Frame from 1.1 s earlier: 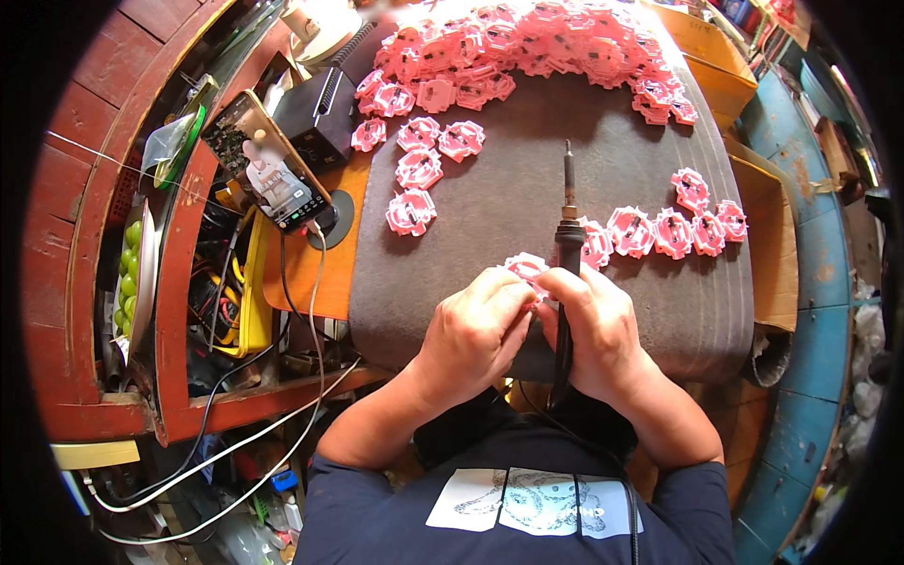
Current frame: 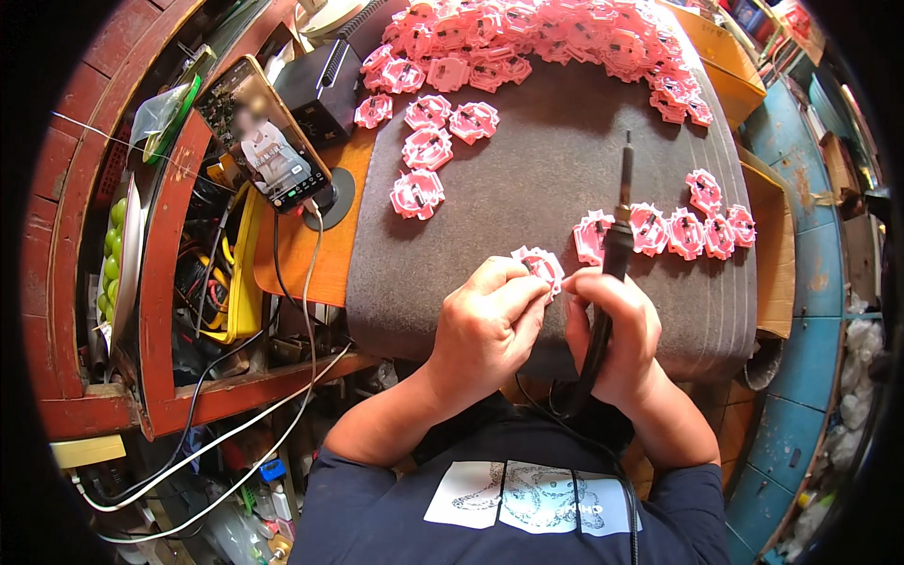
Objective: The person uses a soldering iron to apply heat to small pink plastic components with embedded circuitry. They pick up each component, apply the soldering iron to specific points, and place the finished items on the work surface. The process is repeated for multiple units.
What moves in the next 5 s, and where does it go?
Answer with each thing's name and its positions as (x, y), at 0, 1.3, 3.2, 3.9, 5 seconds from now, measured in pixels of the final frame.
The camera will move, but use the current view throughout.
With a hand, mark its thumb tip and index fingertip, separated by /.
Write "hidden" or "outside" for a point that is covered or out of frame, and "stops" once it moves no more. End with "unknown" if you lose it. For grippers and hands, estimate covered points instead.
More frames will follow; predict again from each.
soldering iron: (619, 247) (615, 354) (624, 285) (560, 237) (686, 203)
pink plastic circuit component: (538, 271) (535, 272) (536, 272) (535, 268) (642, 221)
pink plastic circuit component: (417, 194) (417, 194) (417, 194) (417, 194) (519, 279)
left hand: (540, 297)/(548, 283) (536, 296)/(538, 285) (535, 296)/(539, 282) (538, 295)/(541, 280) (531, 311)/(514, 276)
right hand: (573, 303)/(579, 283) (601, 375)/(609, 356) (594, 332)/(596, 303) (550, 300)/(537, 254) (645, 251)/(657, 205)

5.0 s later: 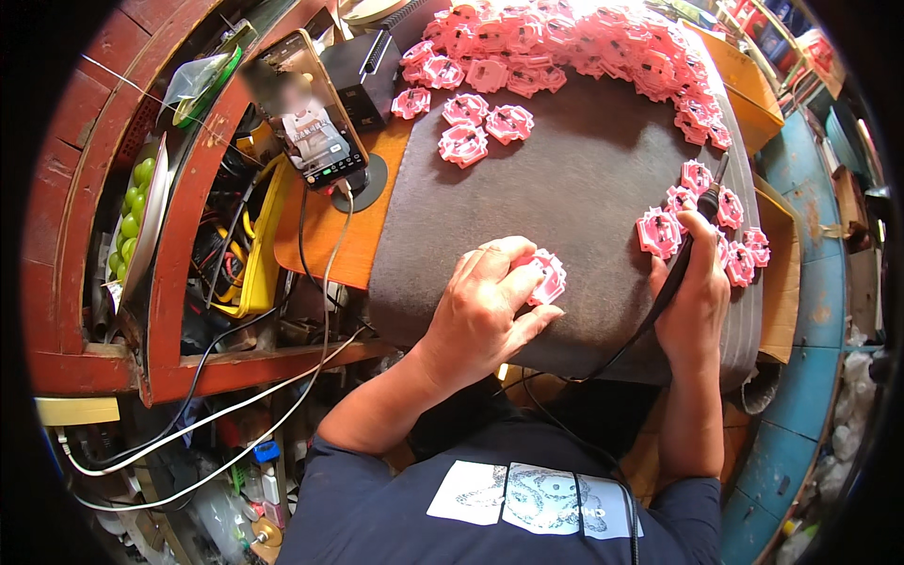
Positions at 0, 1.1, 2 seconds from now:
soldering iron: (702, 219) (627, 244) (622, 254)
pink plastic circuit component: (541, 277) (563, 284) (572, 272)
left hand: (549, 310)/(537, 274) (381, 187)/(342, 153) (565, 308)/(577, 276)
right hand: (660, 262)/(675, 218) (599, 295)/(600, 264) (587, 306)/(594, 278)

